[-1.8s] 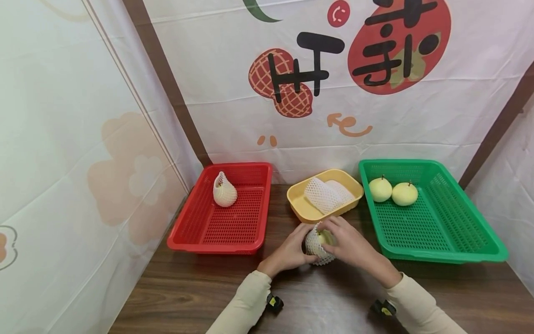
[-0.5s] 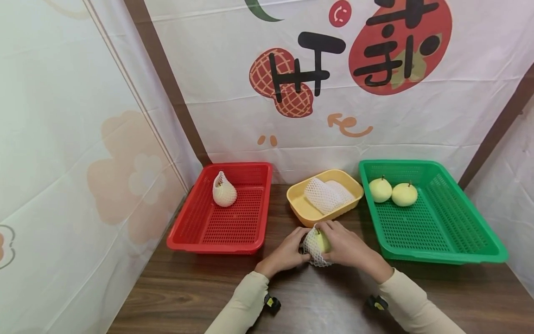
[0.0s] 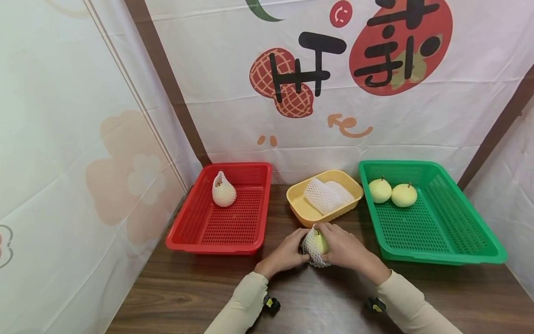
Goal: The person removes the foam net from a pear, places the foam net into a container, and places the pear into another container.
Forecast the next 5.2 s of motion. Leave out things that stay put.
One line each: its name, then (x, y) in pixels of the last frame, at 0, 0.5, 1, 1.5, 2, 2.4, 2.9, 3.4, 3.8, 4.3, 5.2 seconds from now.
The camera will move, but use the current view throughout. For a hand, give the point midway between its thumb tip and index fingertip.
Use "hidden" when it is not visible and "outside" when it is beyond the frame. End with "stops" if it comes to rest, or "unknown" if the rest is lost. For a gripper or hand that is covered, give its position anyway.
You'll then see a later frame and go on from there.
yellow pear: (317, 245) (317, 244) (320, 242) (321, 240) (321, 238) (321, 237) (321, 235) (322, 233) (322, 232) (322, 231) (326, 223)
right hand: (307, 243) (309, 241) (309, 240) (309, 237) (308, 236) (308, 235) (309, 234) (308, 232) (307, 230) (308, 228) (311, 221)

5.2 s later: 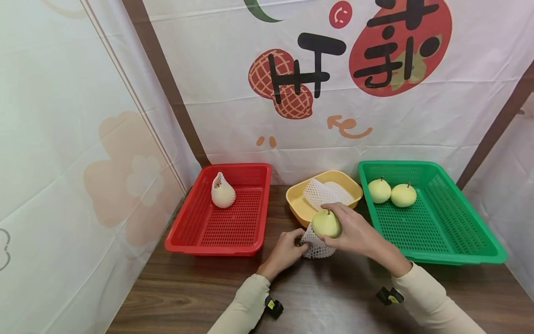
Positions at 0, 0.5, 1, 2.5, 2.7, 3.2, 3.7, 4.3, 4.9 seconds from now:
yellow pear: (325, 224) (329, 220) (337, 213) (366, 194) (368, 193) (373, 190) (377, 186) (383, 185) (385, 188)
white foam net: (317, 244) (317, 242) (320, 237) (313, 219) (312, 217) (313, 210) (312, 202) (312, 194) (314, 192)
left hand: (299, 241) (299, 240) (299, 238) (294, 225) (294, 222) (295, 215) (296, 209) (298, 201) (299, 198)
right hand: (310, 221) (313, 217) (322, 210) (350, 191) (353, 189) (357, 186) (361, 183) (368, 181) (370, 185)

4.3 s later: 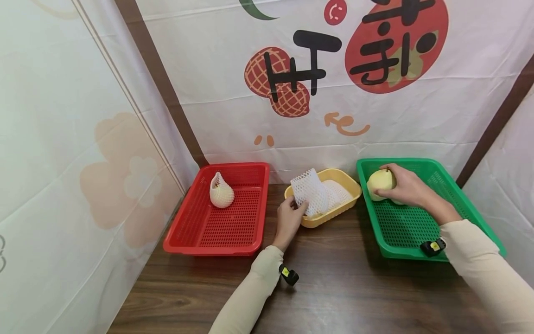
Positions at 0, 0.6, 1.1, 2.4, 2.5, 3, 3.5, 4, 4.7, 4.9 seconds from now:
yellow pear: (381, 184) (384, 186) (383, 193) (384, 206) (384, 206) stops
left hand: (296, 200) (297, 197) (293, 193) (304, 199) (304, 199) (307, 203) (307, 205) (305, 205) stops
right hand: (366, 179) (368, 183) (366, 190) (368, 204) (368, 205) (369, 207) (371, 207) (371, 207) (369, 199) (368, 197)

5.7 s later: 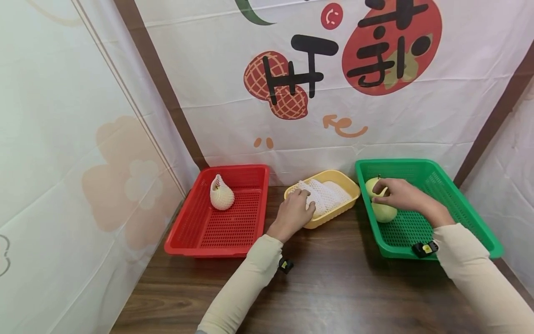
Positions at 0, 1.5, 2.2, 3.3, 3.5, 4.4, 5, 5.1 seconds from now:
left hand: (300, 199) (284, 197) (279, 196) (269, 192) (268, 191) (260, 183) (250, 178) (249, 177)
right hand: (361, 198) (329, 209) (305, 216) (271, 212) (268, 211) (258, 211) (254, 208) (254, 208)

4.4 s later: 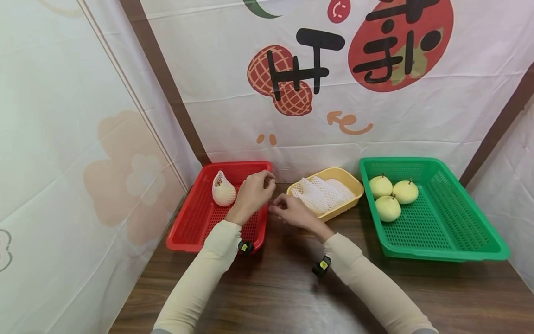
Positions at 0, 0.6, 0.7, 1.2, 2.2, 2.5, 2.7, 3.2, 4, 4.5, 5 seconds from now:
left hand: (263, 180) (253, 175) (252, 174) (240, 171) (224, 172) (221, 174) (219, 177) (217, 183) (218, 187) stops

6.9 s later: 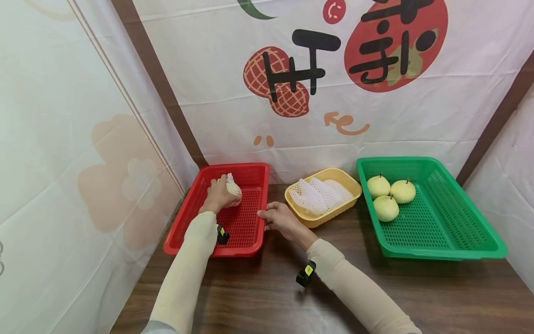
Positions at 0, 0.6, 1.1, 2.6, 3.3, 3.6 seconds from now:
pear wrapped in foam net: (232, 192) (236, 191) (239, 190) (243, 189) (248, 191) (248, 192)
left hand: (223, 187) (228, 187) (232, 186) (235, 186) (239, 189) (240, 190)

